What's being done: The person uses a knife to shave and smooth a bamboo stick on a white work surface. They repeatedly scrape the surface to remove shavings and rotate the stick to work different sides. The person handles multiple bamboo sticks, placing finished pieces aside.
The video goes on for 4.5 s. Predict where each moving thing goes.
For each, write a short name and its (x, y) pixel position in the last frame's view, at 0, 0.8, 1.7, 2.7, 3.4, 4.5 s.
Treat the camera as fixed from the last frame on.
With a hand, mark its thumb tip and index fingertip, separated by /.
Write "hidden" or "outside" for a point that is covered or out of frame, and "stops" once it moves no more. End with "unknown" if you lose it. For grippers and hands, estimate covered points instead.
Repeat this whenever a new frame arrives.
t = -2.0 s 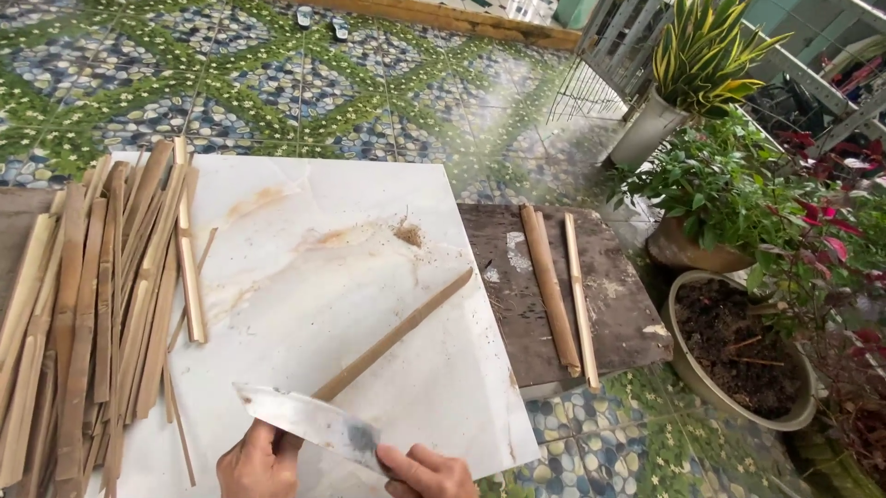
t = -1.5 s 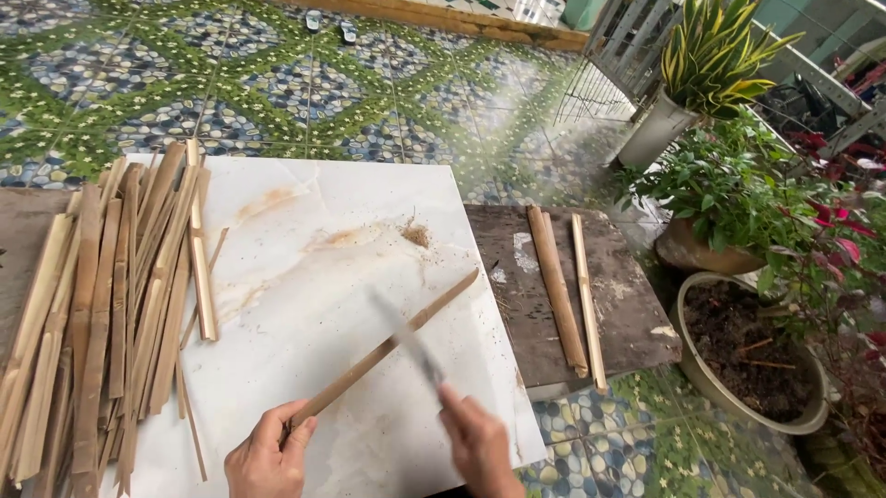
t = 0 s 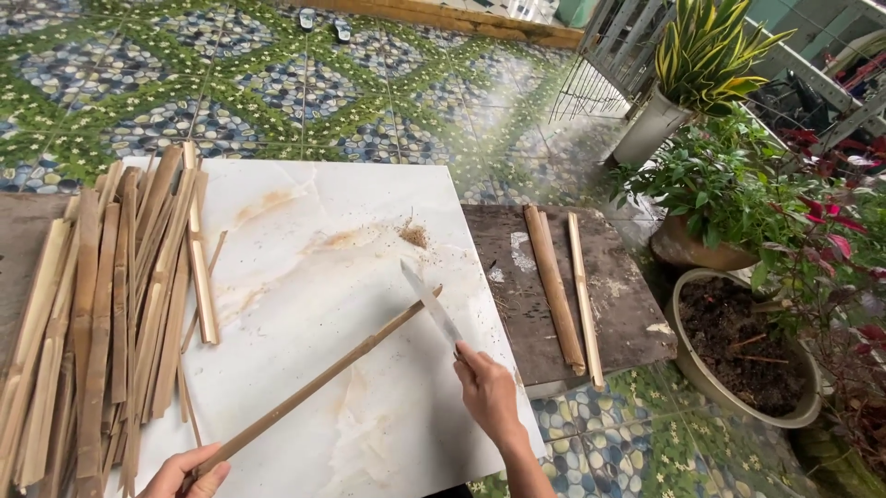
steel knife: (439, 314) (416, 318) (395, 340) (399, 352) (413, 338) (408, 344)
split bamboo stick: (314, 383) (311, 378) (323, 388) (318, 388) (321, 385) (370, 364)
left hand: (226, 465)/(218, 445) (225, 457)/(213, 437) (213, 480)/(241, 449) (233, 466)/(226, 428) (233, 465)/(228, 430) (312, 438)/(302, 413)
right hand: (453, 368)/(449, 352) (442, 372)/(436, 361) (435, 389)/(429, 374) (442, 396)/(437, 375) (445, 387)/(441, 374) (435, 404)/(431, 383)

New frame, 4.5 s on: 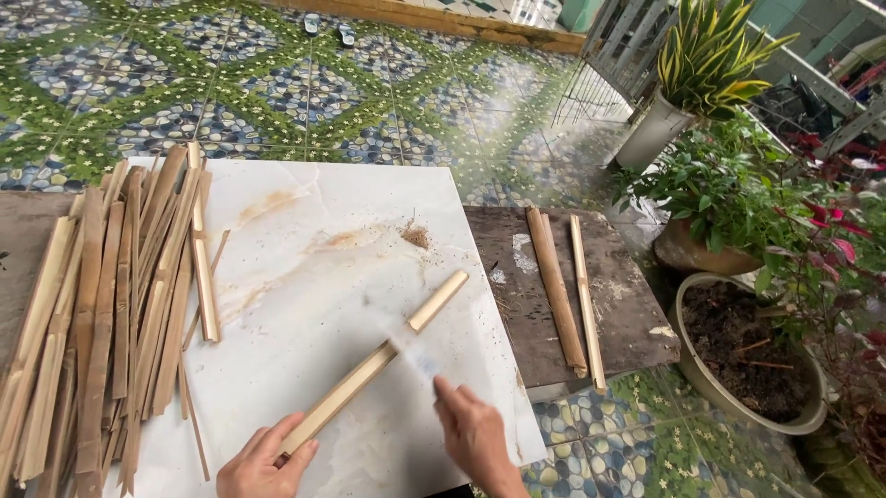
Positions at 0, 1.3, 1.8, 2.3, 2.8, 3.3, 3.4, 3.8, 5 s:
steel knife: (408, 346) (363, 411) (433, 334) (404, 356) (403, 351) (458, 311) (454, 315) (429, 332) (374, 391)
split bamboo stick: (371, 365) (381, 363) (377, 362) (374, 362) (362, 371) (341, 381) (342, 381) (340, 381) (369, 366)
left hand: (312, 439)/(302, 414) (329, 440)/(316, 415) (324, 441)/(311, 414) (315, 441)/(305, 414) (300, 447)/(289, 419) (270, 458)/(262, 427) (270, 458)/(263, 427) (263, 460)/(260, 428) (295, 446)/(292, 443)
right hand: (436, 405)/(431, 385) (420, 446)/(412, 422) (458, 391)/(453, 371) (448, 405)/(442, 385) (447, 396)/(439, 377) (477, 362)/(472, 355) (480, 361)/(474, 359) (461, 377)/(458, 369) (417, 436)/(414, 412)

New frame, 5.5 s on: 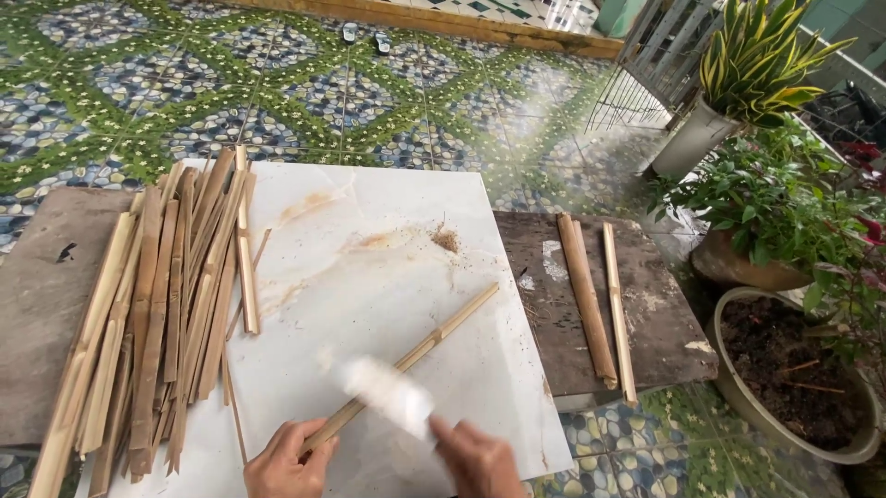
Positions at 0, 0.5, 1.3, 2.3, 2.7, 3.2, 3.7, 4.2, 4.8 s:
steel knife: (389, 394) (486, 313) (473, 323) (479, 311) (480, 307) (427, 338) (459, 311) (461, 313) (425, 335)
split bamboo stick: (397, 368) (377, 373) (364, 376) (359, 373) (350, 376) (356, 368) (357, 366) (359, 366) (370, 364)
left hand: (328, 437)/(326, 426) (312, 440)/(302, 425) (295, 444)/(283, 411) (283, 445)/(280, 418) (278, 437)/(275, 424) (277, 432)/(274, 428) (278, 431)/(278, 445) (279, 429)/(280, 439) (298, 431)/(297, 432)
right hand: (441, 443)/(436, 414) (498, 366)/(493, 355) (492, 370)/(488, 359) (496, 366)/(492, 351) (494, 362)/(491, 344) (466, 382)/(462, 365) (479, 369)/(475, 353) (486, 365)/(482, 357) (456, 392)/(451, 370)

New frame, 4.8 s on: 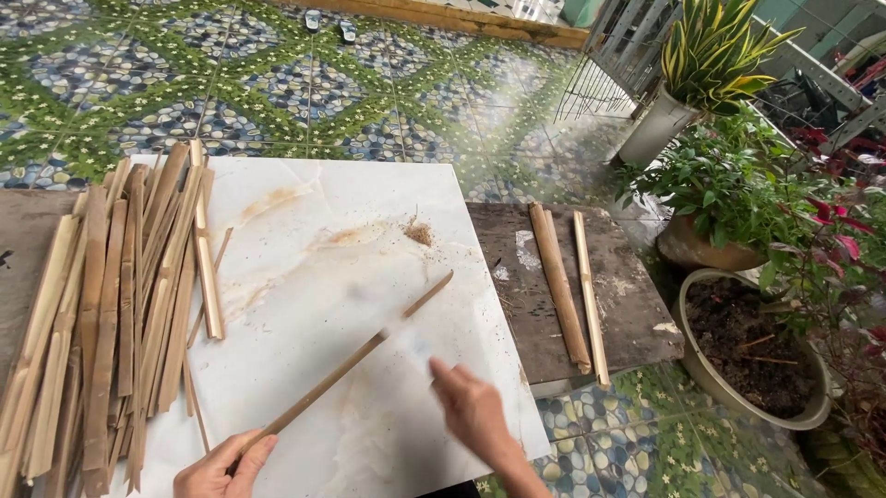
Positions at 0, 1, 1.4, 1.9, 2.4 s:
steel knife: (401, 332) (368, 380) (377, 368) (430, 321) (407, 341)
left hand: (272, 439)/(272, 440) (280, 441)/(279, 457) (270, 442)/(272, 413) stops
right hand: (435, 388)/(429, 366) (419, 421)/(413, 396) (427, 407)/(420, 390) (451, 377)/(447, 359) (438, 390)/(433, 374)

